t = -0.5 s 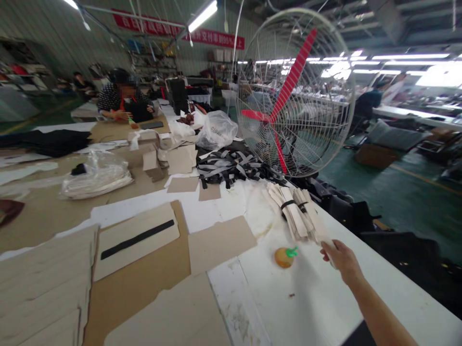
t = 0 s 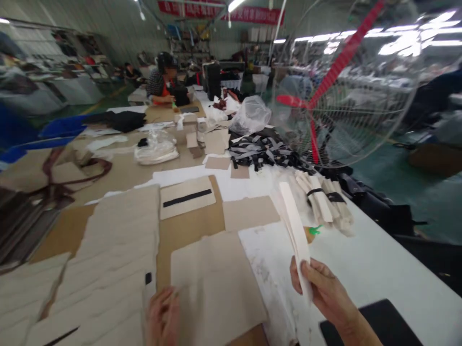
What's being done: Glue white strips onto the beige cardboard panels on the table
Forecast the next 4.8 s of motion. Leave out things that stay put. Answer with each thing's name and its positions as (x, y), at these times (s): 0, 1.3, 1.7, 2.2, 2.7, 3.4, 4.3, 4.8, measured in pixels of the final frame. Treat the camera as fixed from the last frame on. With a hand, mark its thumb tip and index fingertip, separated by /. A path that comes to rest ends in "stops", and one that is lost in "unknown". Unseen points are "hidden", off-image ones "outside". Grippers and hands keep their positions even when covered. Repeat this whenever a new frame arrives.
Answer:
white strip: (296, 235) (209, 328) (219, 295) (219, 297) (215, 303) outside (222, 321) (221, 312)
white strip: (296, 235) (209, 328) (208, 345) (205, 345) (206, 335) outside outside outside
white strip: (296, 235) (209, 328) (208, 345) (205, 345) (206, 335) outside outside outside
left hand: (177, 296)/(173, 290) (225, 334)/(229, 332) (218, 320)/(228, 316) (213, 321)/(222, 322) (206, 314)/(225, 314) (189, 334)/(199, 337) outside/(181, 343) (183, 340)/(181, 338)
right hand: (302, 261)/(295, 271) (213, 290)/(214, 292) (216, 290)/(217, 285) (227, 290)/(230, 285) (218, 291)/(220, 295) (208, 324)/(214, 330) (250, 297)/(253, 291) (249, 290)/(253, 284)

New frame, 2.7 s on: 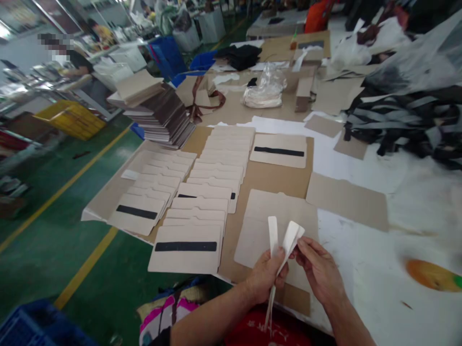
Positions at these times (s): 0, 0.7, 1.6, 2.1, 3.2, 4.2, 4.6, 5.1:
white strip: (289, 246) (294, 281) (278, 259) (277, 252) (277, 250) (278, 251) stops
white strip: (274, 259) (254, 260) (234, 258) (235, 251) (237, 250) (237, 244) (240, 240) (241, 240)
white strip: (274, 259) (254, 260) (234, 258) (235, 251) (237, 250) (237, 244) (240, 240) (241, 240)
left hand: (282, 247)/(290, 259) (272, 251)/(269, 256) (249, 251)/(244, 246) (249, 246)/(244, 243) (249, 244)/(245, 241) (246, 241)/(245, 242) stops
right hand: (298, 241)/(294, 244) (282, 255)/(282, 262) (310, 264)/(310, 262) (309, 258)/(312, 257) stops

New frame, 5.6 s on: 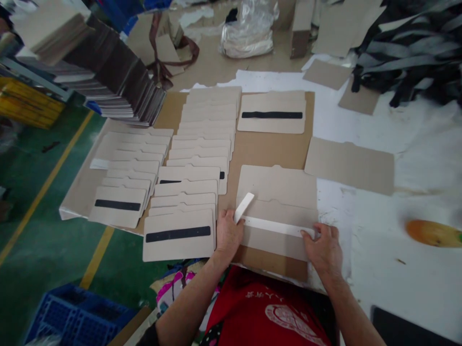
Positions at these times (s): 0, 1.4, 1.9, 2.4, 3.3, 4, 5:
white strip: (238, 215) (244, 247) (245, 236) (267, 232) (271, 194) (271, 192) (277, 194)
white strip: (238, 215) (232, 262) (219, 267) (233, 231) (239, 192) (240, 189) (239, 181)
left hand: (240, 220)/(237, 218) (246, 246)/(250, 251) (226, 237)/(240, 250) (245, 251)/(245, 241) (247, 188)/(246, 187) (248, 186)/(246, 185) (244, 184)/(244, 185)
right hand: (305, 231)/(312, 228) (255, 233)/(256, 224) (244, 241)/(243, 228) (291, 223)/(288, 216) (308, 187)/(310, 192) (307, 185)/(310, 190) (305, 187)/(311, 188)

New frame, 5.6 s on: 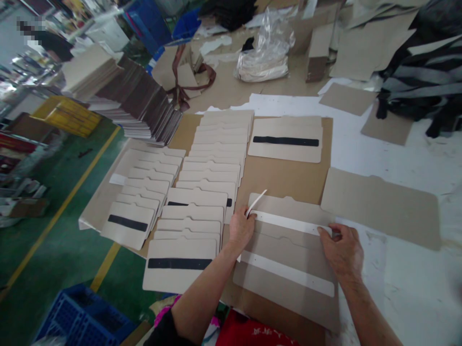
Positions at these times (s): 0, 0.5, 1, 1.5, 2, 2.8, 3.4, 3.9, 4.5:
white strip: (248, 211) (251, 205) (258, 210) (253, 208) (300, 249) (375, 212) (371, 199) stops
left hand: (253, 215)/(252, 215) (252, 215)/(249, 210) (259, 215)/(255, 213) (256, 214)/(250, 211) (310, 245)/(304, 256) (333, 201)/(324, 198) (334, 189)/(327, 191) stops
right hand: (322, 228)/(329, 228) (322, 228)/(329, 227) (318, 228)/(321, 229) (322, 230)/(322, 232) (331, 237)/(317, 228) (437, 227)/(430, 225) (422, 210)/(422, 211) stops

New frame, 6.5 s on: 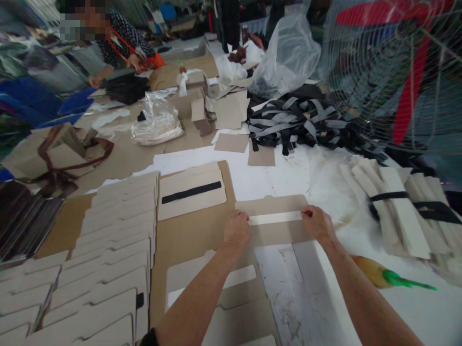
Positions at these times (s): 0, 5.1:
white strip: (276, 218) (240, 224)
left hand: (244, 224)/(249, 224) (192, 215)/(188, 206)
right hand: (303, 214)/(301, 213) (274, 213)/(277, 203)

